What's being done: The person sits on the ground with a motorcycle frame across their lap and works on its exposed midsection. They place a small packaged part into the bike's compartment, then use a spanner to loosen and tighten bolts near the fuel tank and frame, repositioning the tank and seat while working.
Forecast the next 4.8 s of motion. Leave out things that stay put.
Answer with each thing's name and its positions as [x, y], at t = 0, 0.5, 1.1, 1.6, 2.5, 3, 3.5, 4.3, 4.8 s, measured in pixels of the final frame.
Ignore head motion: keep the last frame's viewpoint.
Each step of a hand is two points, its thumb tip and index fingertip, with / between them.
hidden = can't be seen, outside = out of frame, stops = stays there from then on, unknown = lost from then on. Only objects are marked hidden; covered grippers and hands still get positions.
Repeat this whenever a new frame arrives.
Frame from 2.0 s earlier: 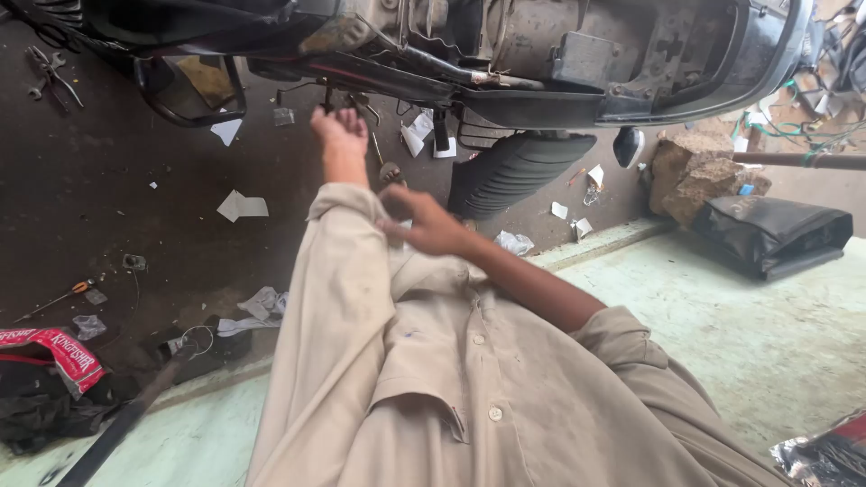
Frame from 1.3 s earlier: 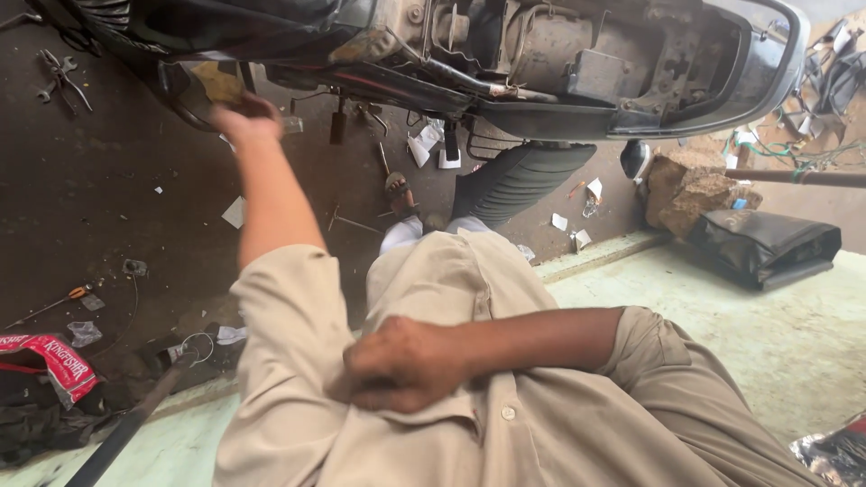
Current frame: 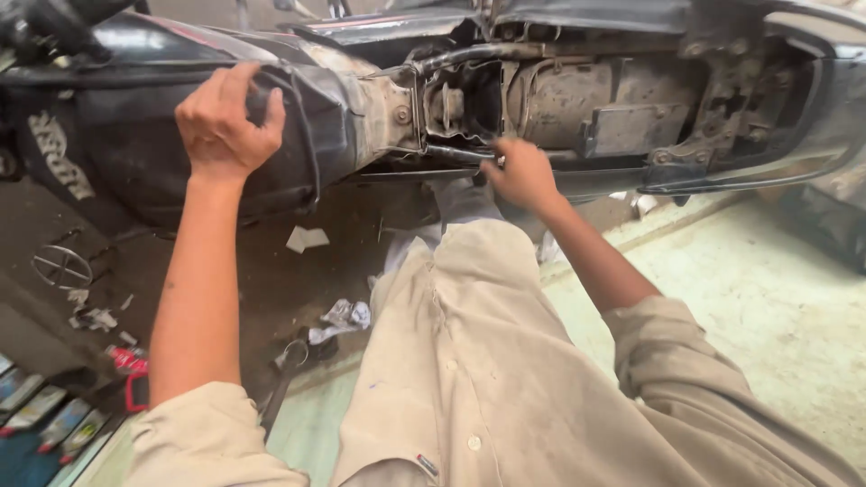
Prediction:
dusty black compartment lid: [633, 131] [633, 131] [633, 131] [628, 106] [675, 106] [638, 127] [663, 110] [608, 104] [608, 104]
clear plastic pouch with yellow print: hidden hidden hidden hidden [619, 131] [621, 135] [623, 138] [474, 170] [424, 190]
left hand: [268, 97]/[256, 77] [281, 90]/[248, 66] [281, 94]/[247, 72] [276, 86]/[242, 67] [283, 73]/[247, 59] [288, 81]/[252, 64] [284, 85]/[252, 70] [463, 179]/[458, 127] [388, 220]/[382, 217]
right hand: [479, 169]/[491, 152] [434, 112]/[463, 105] [584, 131]/[596, 129] [585, 130]/[621, 110] [657, 132]/[682, 114] [606, 146]/[598, 150] [641, 135]/[636, 140] [472, 173]/[475, 150] [426, 207]/[425, 171]

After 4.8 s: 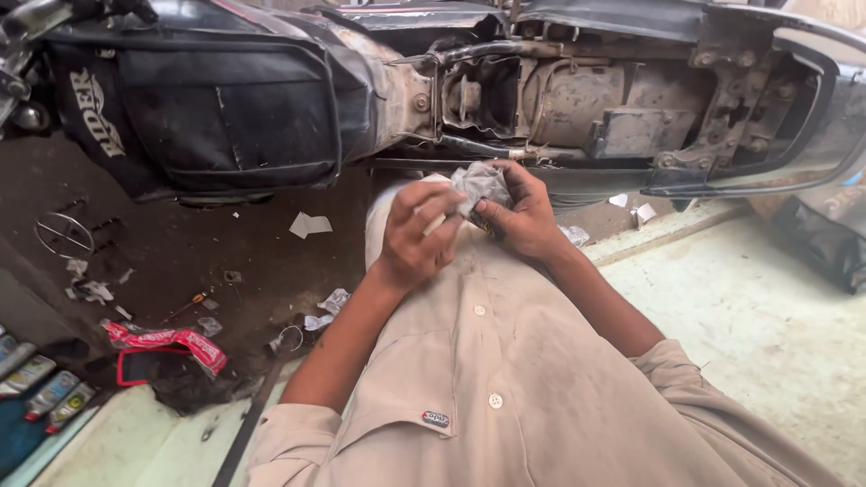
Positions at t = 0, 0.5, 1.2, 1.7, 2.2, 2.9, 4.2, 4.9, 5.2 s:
clear plastic pouch with yellow print: [482, 188] [460, 191] [447, 176] [454, 203] [452, 173] [471, 177] [463, 190] [462, 170] [468, 168]
left hand: [453, 212]/[454, 208] [438, 196]/[410, 153] [416, 183]/[417, 155] [412, 226]/[416, 210] [416, 183]/[427, 154] [432, 194]/[429, 179] [433, 201]/[421, 194] [451, 190]/[444, 182] [449, 185]/[447, 179]
right hand: [478, 205]/[479, 171] [474, 197]/[468, 165] [453, 188]/[443, 176] [468, 228]/[450, 205] [478, 213]/[461, 189] [471, 205]/[467, 169] [459, 203]/[455, 180] [453, 165]/[455, 162] [460, 153]/[458, 157]

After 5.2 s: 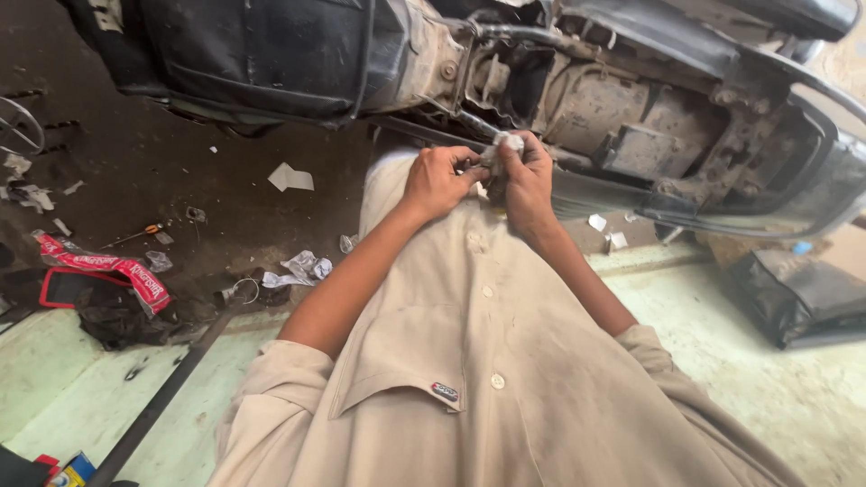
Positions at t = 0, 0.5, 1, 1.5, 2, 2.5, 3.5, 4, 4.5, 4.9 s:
clear plastic pouch with yellow print: [505, 157] [512, 159] [493, 130] [488, 152] [538, 131] [532, 137] [335, 18] outside outside [381, 49]
steel open-ended spanner: hidden hidden [453, 119] [460, 110] [469, 100] [439, 97] [492, 68] [459, 90] [459, 96] [558, 90]
left hand: [486, 168]/[482, 162] [480, 169]/[474, 158] [447, 96]/[446, 103] [482, 128]/[470, 112] [430, 82]/[432, 89] [400, 89]/[407, 102] [356, 13]/outside outside outside [392, 60]/[346, 19]
right hand: [502, 141]/[498, 143] [533, 128]/[521, 129] [492, 122]/[495, 113] [464, 173]/[472, 143] [530, 106]/[545, 104] [532, 113]/[530, 90] [479, 71]/[476, 84] [456, 84]/[451, 107] [454, 92]/[452, 113] [554, 86]/[553, 80]

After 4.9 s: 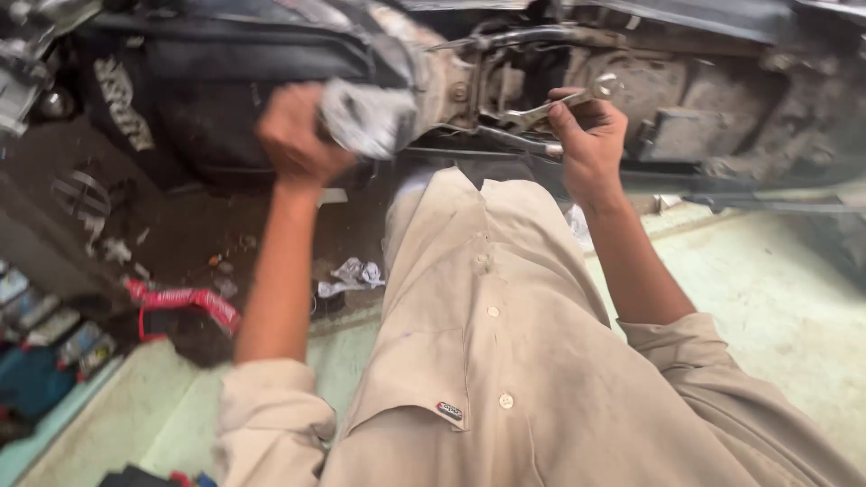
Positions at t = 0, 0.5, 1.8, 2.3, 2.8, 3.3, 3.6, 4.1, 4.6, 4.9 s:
dusty black compartment lid: [683, 134] [683, 134] [683, 134] [683, 134] [683, 134] [683, 134] [683, 134] [683, 134] [712, 126] [748, 130]
clear plastic pouch with yellow print: [363, 118] [495, 168] [525, 185] [595, 211] [612, 179] [631, 180] [623, 190] [595, 180] [594, 148] [672, 140]
steel open-ended spanner: [558, 104] [562, 167] hidden hidden hidden hidden hidden hidden hidden hidden
left hand: [374, 128]/[324, 97] [479, 161]/[462, 142] [525, 202]/[543, 165] [583, 209]/[622, 182] [603, 164]/[591, 176] [646, 185]/[687, 141] [613, 199]/[615, 180] [581, 173]/[569, 164] [576, 144]/[558, 142] [653, 134]/[656, 119]
right hand: [551, 102]/[551, 93] [535, 175]/[600, 142] [542, 227]/[547, 182] [610, 216]/[610, 202] [648, 199]/[670, 177] [606, 199]/[625, 159] [613, 215]/[641, 162] [649, 147]/[687, 123] [709, 130]/[756, 122] [823, 148]/[844, 140]

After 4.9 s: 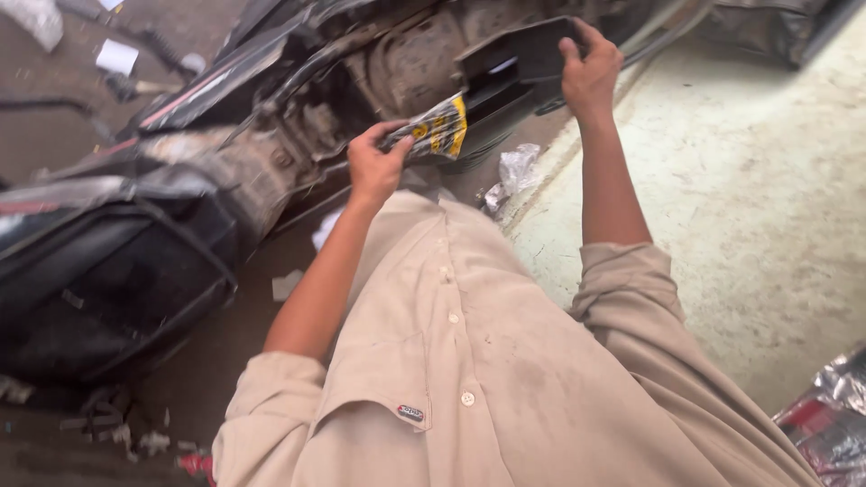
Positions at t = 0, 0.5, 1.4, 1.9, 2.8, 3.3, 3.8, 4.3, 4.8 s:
dusty black compartment lid: [521, 43] [515, 50] [512, 47] [503, 54] [496, 56] [497, 57] [502, 56] [492, 56] [482, 56]
clear plastic pouch with yellow print: [433, 130] [490, 76] [480, 77] [477, 85] [487, 85] hidden hidden hidden hidden
left hand: [412, 139]/[408, 123] [459, 96]/[472, 88] [477, 118]/[467, 117] [476, 120]/[475, 118] [484, 118]/[481, 119] [485, 117]/[475, 114] [474, 107]/[467, 107] [471, 99]/[471, 108] [464, 105]/[460, 112]
right hand: [569, 35]/[582, 13] [558, 37]/[568, 19] [551, 38]/[557, 18] [539, 48]/[546, 27] [516, 67]/[527, 48] [525, 66]/[531, 49] [521, 68]/[533, 48] [515, 74]/[522, 56] [507, 77]/[515, 57]

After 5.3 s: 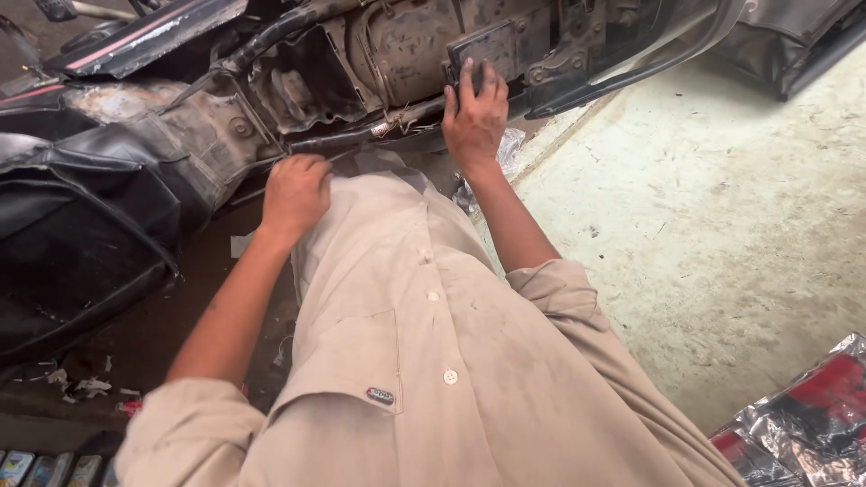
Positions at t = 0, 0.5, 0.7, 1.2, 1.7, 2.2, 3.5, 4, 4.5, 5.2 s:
black ribbed motorcycle seat: hidden hidden hidden hidden hidden [430, 133] [482, 325] [632, 240] [544, 84] outside
left hand: [329, 179]/[329, 167] [362, 150]/[356, 136] [332, 143]/[319, 129] [332, 189]/[291, 137] [213, 281]/[194, 272] [228, 341]/[213, 334] [298, 328]/[288, 318] [308, 244]/[338, 223] [245, 176]/[252, 166] [101, 54]/[104, 36]
right hand: [445, 88]/[467, 61] [463, 86]/[472, 49] [416, 88]/[448, 41] [356, 78]/[284, 73] [458, 165]/[468, 124] [456, 114]/[463, 84] [564, 361]/[585, 344] unknown

